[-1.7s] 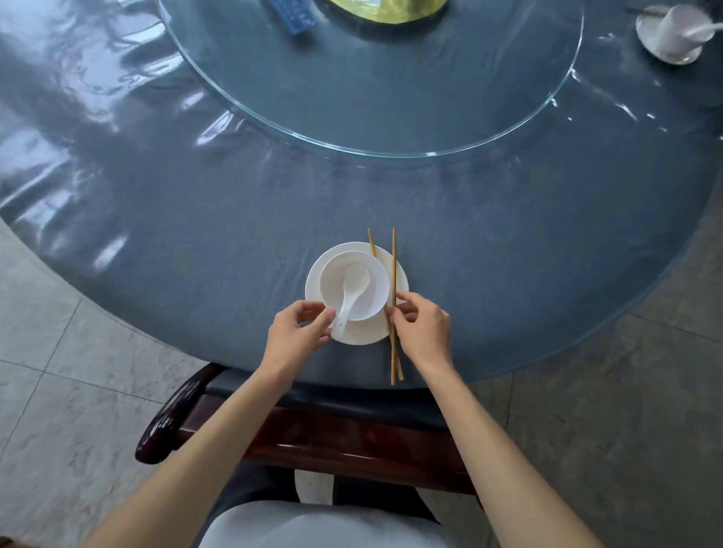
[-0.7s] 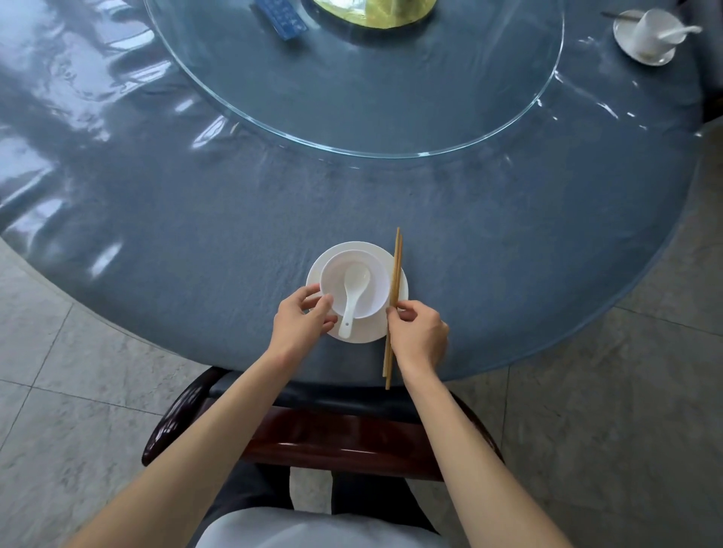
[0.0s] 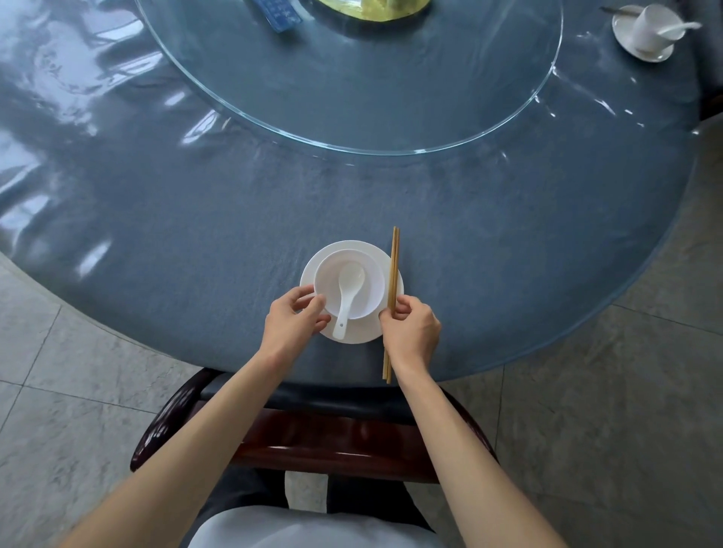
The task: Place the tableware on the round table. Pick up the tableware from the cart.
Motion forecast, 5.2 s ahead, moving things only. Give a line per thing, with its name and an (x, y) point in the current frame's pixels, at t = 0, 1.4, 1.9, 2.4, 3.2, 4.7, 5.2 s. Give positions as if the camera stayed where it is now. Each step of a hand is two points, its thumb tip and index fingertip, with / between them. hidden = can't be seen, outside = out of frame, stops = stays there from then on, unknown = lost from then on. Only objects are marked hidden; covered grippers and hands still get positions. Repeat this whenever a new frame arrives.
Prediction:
pair of wooden chopsticks: (392, 303) (388, 302) (386, 288) stops
left hand: (318, 299)/(322, 287) (297, 299)/(295, 289) (317, 290)/(315, 278) (317, 288)/(314, 276) (345, 379)/(322, 309) outside outside
right hand: (389, 309)/(394, 296) (386, 303)/(393, 293) (383, 293)/(386, 281) (387, 292)/(389, 282) (419, 340)/(438, 293) outside outside

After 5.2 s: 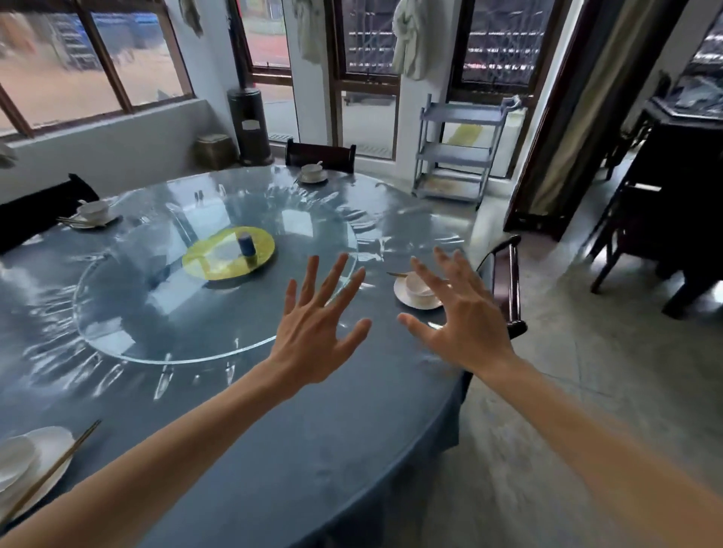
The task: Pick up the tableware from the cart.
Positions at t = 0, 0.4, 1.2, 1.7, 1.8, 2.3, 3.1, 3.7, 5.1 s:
pair of wooden chopsticks: (401, 275) (401, 275) (401, 275) (401, 275) (401, 275) (401, 275) (401, 275) (435, 273) (438, 272)
left hand: (368, 321)/(360, 266) (459, 290)/(434, 248) (445, 249)/(409, 242) (419, 310)/(410, 313) (420, 311)/(409, 315) (417, 314)/(413, 307) (423, 308)/(416, 309) (429, 289)/(421, 291) (433, 289)/(421, 292)
right hand: (403, 315)/(419, 253) (510, 285)/(506, 234) (465, 244)/(449, 224) (435, 258)/(428, 262) (431, 264)/(425, 267) (427, 275)/(424, 277) (431, 271)/(428, 271) (436, 271)/(429, 270) (439, 271)/(432, 270)

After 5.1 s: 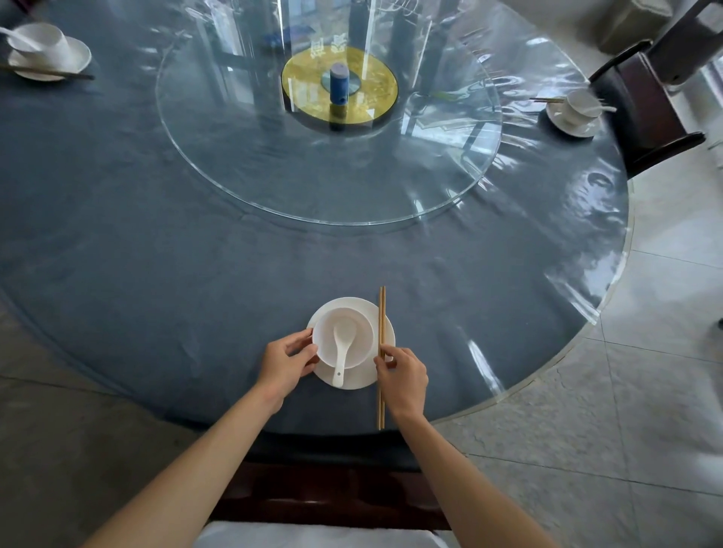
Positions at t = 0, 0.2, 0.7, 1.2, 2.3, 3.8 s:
left hand: (313, 347)/(312, 331) (313, 348)/(313, 332) (318, 349)/(317, 334) (319, 349)/(316, 334) (365, 322)/(358, 265) outside
right hand: (377, 357)/(381, 346) (378, 357)/(381, 348) (378, 355)/(381, 349) (380, 343)/(379, 336) (437, 304)/(454, 254) outside

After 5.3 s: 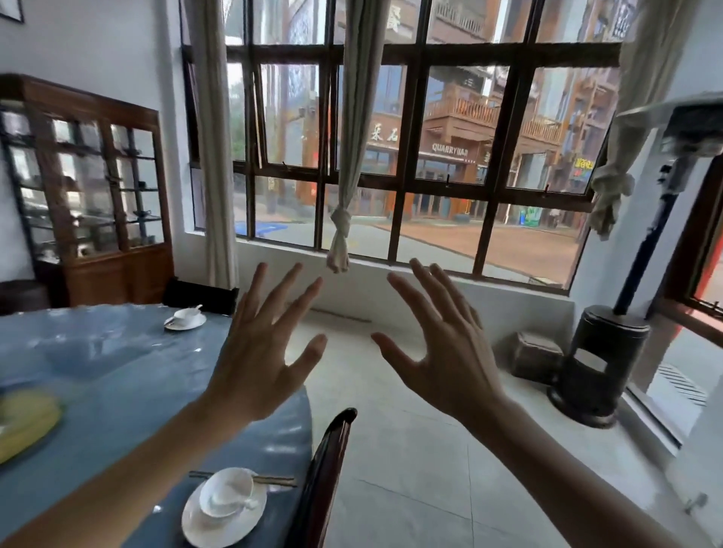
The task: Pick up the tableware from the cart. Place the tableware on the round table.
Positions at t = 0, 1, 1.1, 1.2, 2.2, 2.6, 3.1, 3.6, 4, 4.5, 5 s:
white plate: (224, 511) (224, 511) (224, 511) (224, 511) (232, 506) (242, 496) (244, 490) stops
pair of wooden chopsticks: (246, 478) (246, 478) (246, 478) (246, 478) (246, 478) (246, 478) (258, 461) (260, 462) (261, 461) (261, 457) (260, 455)
left hand: (323, 334)/(318, 277) (204, 427)/(175, 411) (196, 449)/(164, 442) (189, 477)/(158, 476) outside (221, 538)/outside (222, 508)/(214, 514) (230, 513)/(225, 493) (232, 511)/(221, 516) (231, 509)/(217, 515) (233, 507)/(218, 506)
right hand: (376, 335)/(394, 272) (245, 390)/(242, 375) (238, 410)/(233, 401) (238, 426)/(234, 426) (247, 465)/(247, 471) (256, 457)/(255, 462) (256, 455)/(249, 457) (263, 465)/(255, 465) stops

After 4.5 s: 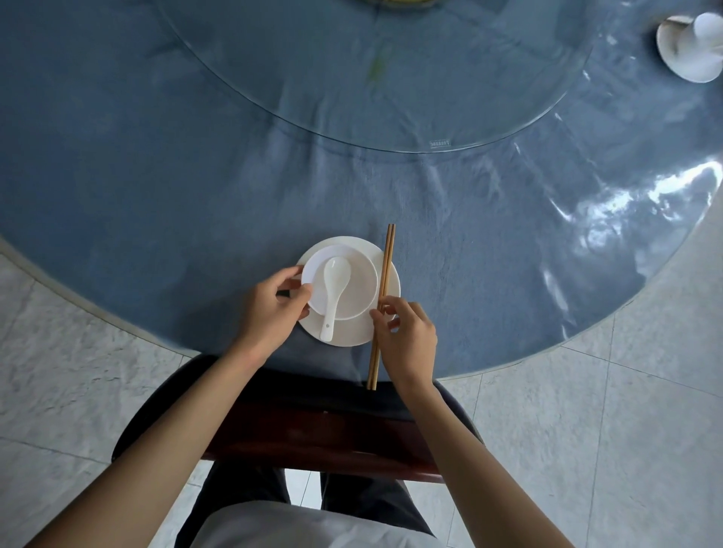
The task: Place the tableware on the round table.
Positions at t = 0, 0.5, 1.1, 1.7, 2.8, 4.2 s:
white plate: (348, 292) (348, 292) (348, 292) (350, 286) (353, 278) (353, 278)
white bowl with spoon: (339, 281) (345, 283) (349, 279) (349, 279) (354, 280) (357, 279)
pair of wooden chopsticks: (382, 306) (382, 305) (388, 291) stops
left hand: (304, 287)/(304, 268) (310, 287)/(312, 266) (284, 275)/(286, 265) (298, 285)/(297, 273) (328, 288)/(323, 262) (319, 281)/(324, 260)
right hand: (375, 310)/(379, 302) (378, 311)/(381, 303) (401, 300)/(402, 295) (399, 300)/(397, 295) (387, 286)/(389, 273) (394, 287)/(397, 275)

